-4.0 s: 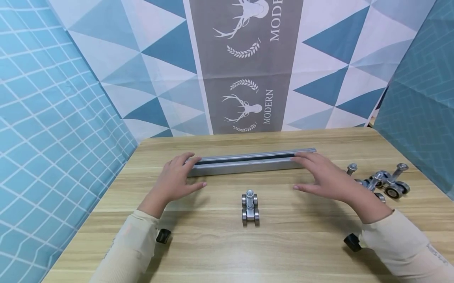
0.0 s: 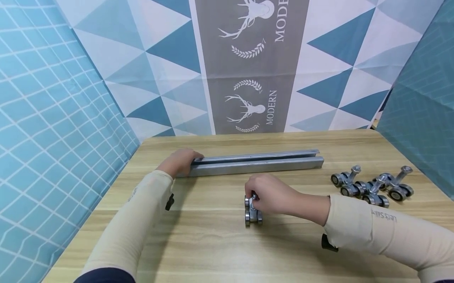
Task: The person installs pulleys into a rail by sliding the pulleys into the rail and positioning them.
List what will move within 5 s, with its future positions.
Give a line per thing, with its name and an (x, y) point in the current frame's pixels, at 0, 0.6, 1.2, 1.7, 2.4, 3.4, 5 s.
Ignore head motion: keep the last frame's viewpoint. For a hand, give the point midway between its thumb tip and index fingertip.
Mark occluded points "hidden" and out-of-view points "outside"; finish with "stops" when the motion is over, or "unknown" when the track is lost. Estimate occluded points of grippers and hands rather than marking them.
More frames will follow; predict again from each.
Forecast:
metal four-wheel pulley with bolt: (253, 210) (262, 211) (276, 199) (290, 182) (312, 165) (334, 150) hidden
right hand: (249, 201) (258, 203) (273, 188) (291, 171) (316, 146) (338, 134) unknown

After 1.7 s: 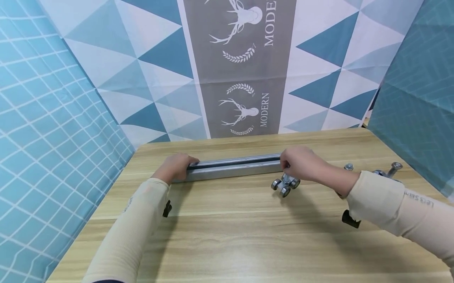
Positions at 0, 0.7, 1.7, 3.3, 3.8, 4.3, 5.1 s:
metal four-wheel pulley with bolt: (285, 183) (306, 165) (327, 150) hidden hidden (318, 158) (312, 158)
right hand: (285, 172) (308, 146) (329, 134) unknown

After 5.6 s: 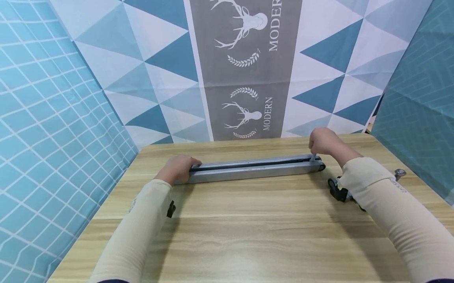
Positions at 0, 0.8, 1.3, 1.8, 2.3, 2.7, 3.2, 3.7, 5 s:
metal four-wheel pulley with bolt: (313, 162) (303, 161) (298, 161) (292, 162) (288, 162) (287, 162) (286, 162) (283, 163) (274, 163)
right hand: (315, 147) (306, 147) (300, 149) (294, 151) (288, 152) (288, 151) (287, 151) (284, 152) (272, 155)

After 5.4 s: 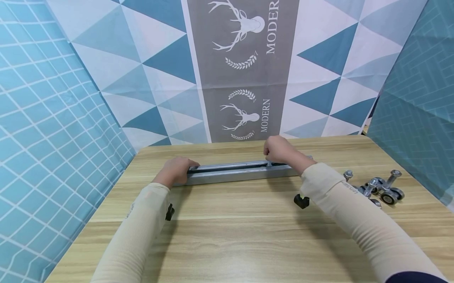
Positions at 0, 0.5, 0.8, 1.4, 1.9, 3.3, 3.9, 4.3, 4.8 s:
metal four-wheel pulley with bolt: (269, 164) (266, 165) (264, 165) (261, 165) (258, 165) (248, 167) (243, 167) (241, 167) (237, 167)
right hand: (268, 157) (264, 159) (263, 157) (258, 158) (253, 159) (240, 159) (235, 161) (234, 161) (229, 161)

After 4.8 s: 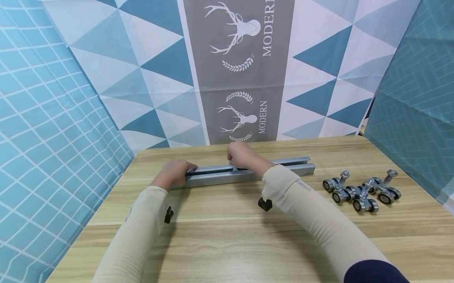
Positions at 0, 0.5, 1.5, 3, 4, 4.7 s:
metal four-wheel pulley with bolt: (235, 169) (230, 169) (223, 171) (216, 171) (214, 171) (206, 171)
left hand: (184, 173) (185, 174) (180, 176) (174, 180) stops
right hand: (227, 163) (222, 164) (213, 164) (211, 164) (207, 164) (196, 164)

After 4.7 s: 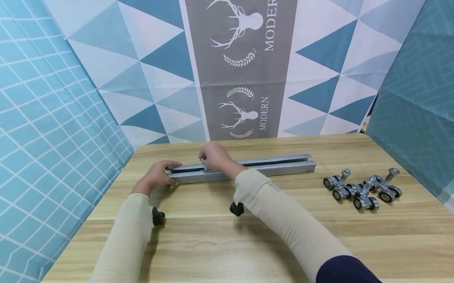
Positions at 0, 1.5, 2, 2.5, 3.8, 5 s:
metal four-wheel pulley with bolt: (206, 167) (192, 168) (188, 168) (183, 168) (174, 170) (175, 168)
right hand: (196, 160) (182, 163) (179, 163) (178, 164) (167, 162) (195, 169)

